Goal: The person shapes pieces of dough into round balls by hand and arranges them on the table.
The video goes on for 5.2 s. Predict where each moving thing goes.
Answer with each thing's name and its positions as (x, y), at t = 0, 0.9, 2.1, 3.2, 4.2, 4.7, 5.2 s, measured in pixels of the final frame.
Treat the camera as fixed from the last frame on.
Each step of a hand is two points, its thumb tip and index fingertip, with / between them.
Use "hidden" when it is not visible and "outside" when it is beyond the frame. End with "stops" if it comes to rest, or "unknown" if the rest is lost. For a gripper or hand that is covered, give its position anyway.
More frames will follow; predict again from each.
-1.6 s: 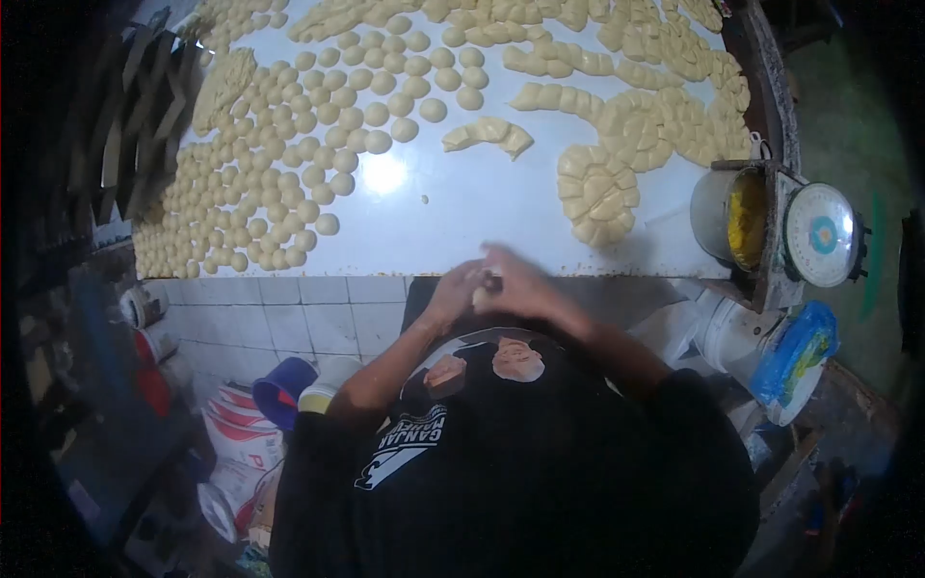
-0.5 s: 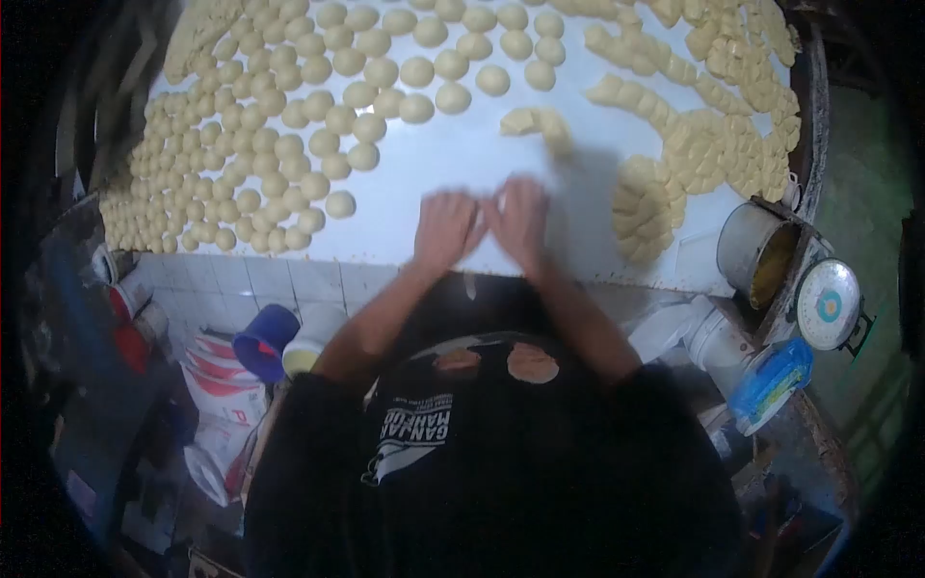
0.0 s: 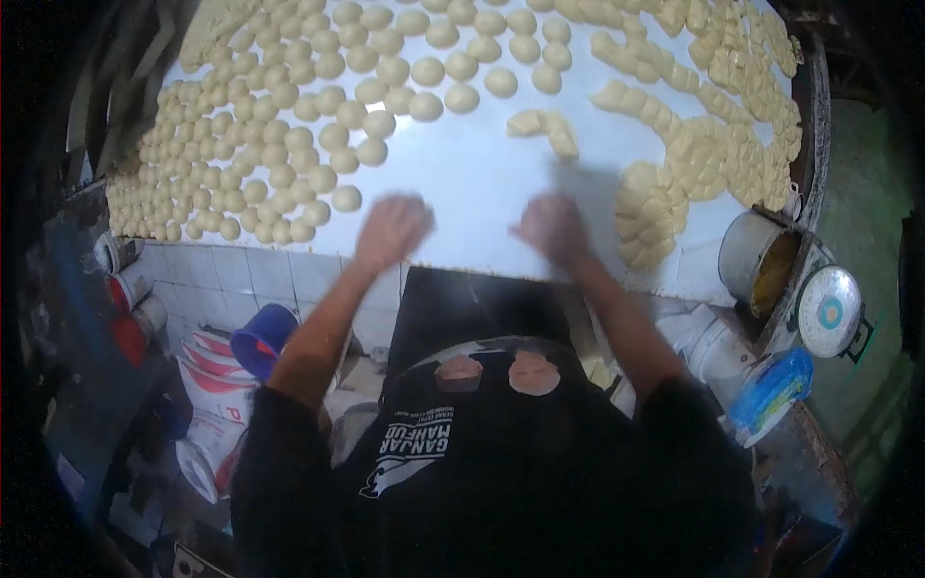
pale dough ball: (400, 224) (426, 228) hidden hidden hidden hidden hidden
pale dough ball: (546, 225) (538, 217) (527, 256) (553, 196) (444, 210) (499, 168) (391, 173)
left hand: (432, 225)/(427, 214) (458, 227)/(448, 209) (159, 43)/(151, 54) (433, 223)/(422, 220) (386, 271)/(378, 256) (408, 338)/(400, 327) (424, 247)/(425, 235)
right hand: (516, 231)/(529, 223) (504, 224)/(516, 209) (495, 240)/(506, 234) (515, 205)/(531, 197) (411, 235)/(416, 221) (463, 196)/(477, 183) (344, 212)/(359, 180)

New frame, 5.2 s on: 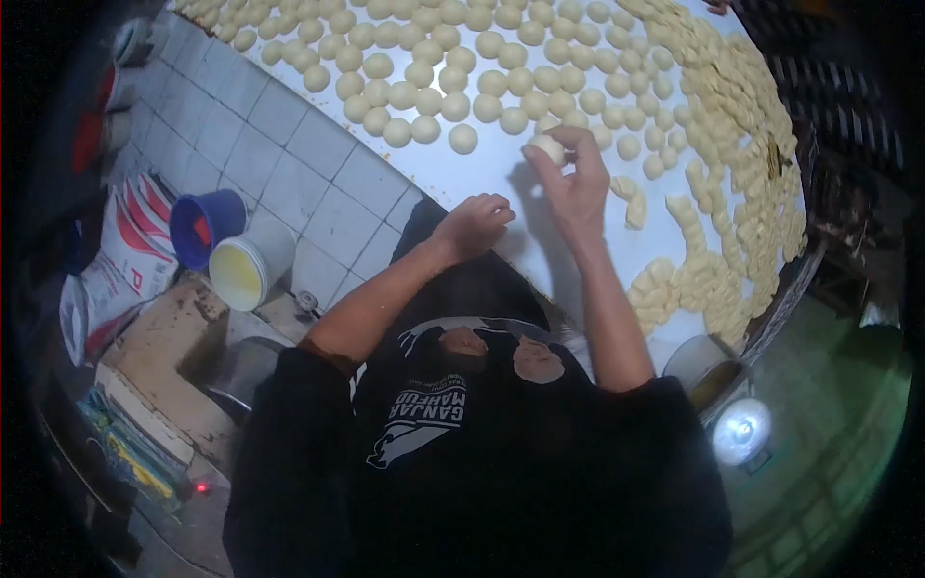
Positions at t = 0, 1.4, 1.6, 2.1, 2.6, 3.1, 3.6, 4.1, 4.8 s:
pale dough ball: (546, 150) (497, 141) stops
pale dough piece: (624, 188) (507, 246) (544, 183) (524, 237) (506, 191) outside outside (546, 189) (542, 182)
pale dough piece: (636, 211) (572, 272) (613, 217) (588, 252) (621, 218) (610, 229) (571, 266) (608, 239) (618, 235)
left hand: (501, 223)/(508, 214) (530, 266)/(529, 254) (575, 196)/(571, 187) (550, 245)/(552, 237) (541, 199)/(540, 185) outside outside (573, 218)/(574, 199) (579, 197)/(574, 188)
right hand: (529, 151)/(548, 139) (551, 261)/(567, 258) (595, 198)/(609, 201) (568, 240)/(582, 238) (599, 208)/(615, 207) (597, 204)/(610, 206) (565, 246)/(575, 246) (595, 225)/(607, 228) (609, 220)/(620, 224)

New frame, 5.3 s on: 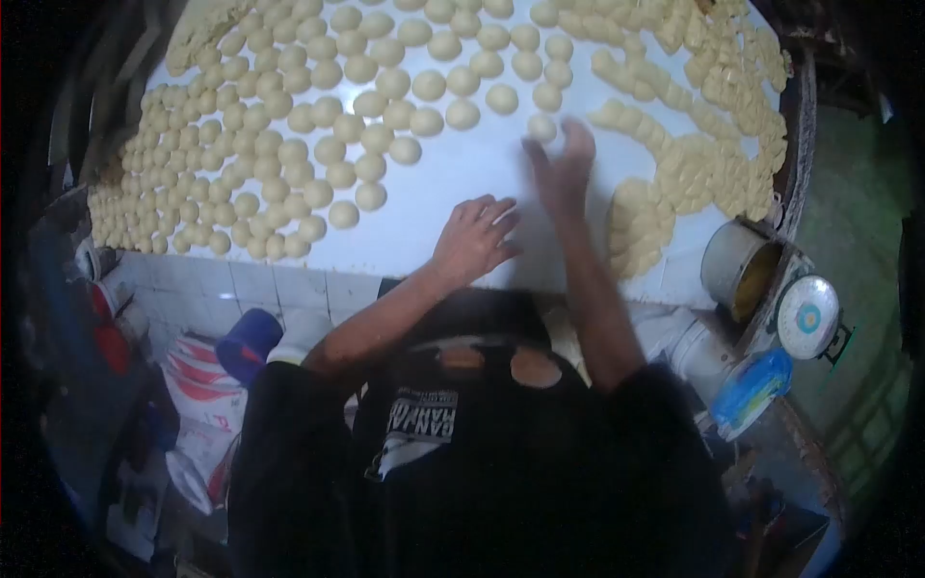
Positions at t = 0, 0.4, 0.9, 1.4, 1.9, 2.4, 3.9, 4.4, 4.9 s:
pale dough piece: (488, 231) (535, 235) (557, 220) (535, 231) (572, 189) (548, 243) (518, 95) stops
pale dough ball: (502, 98) (467, 163) (446, 206) (471, 241) (445, 191) (451, 239) (504, 215) (550, 222) (560, 207)
left hand: (512, 235)/(517, 216) (503, 179)/(492, 164) (480, 215)/(476, 202) (503, 249)/(500, 238) (483, 195)/(475, 185) (484, 246)/(481, 235) (501, 243)/(512, 207) (461, 259)/(456, 230) (458, 274)/(460, 249)
right hand: (532, 145)/(559, 132) (527, 261)/(542, 254) (528, 224)/(549, 209) (503, 228)/(519, 218) (529, 197)/(540, 190) (528, 236)/(533, 221) (570, 194)/(578, 186) (551, 226)/(557, 219) (537, 214)/(553, 205)

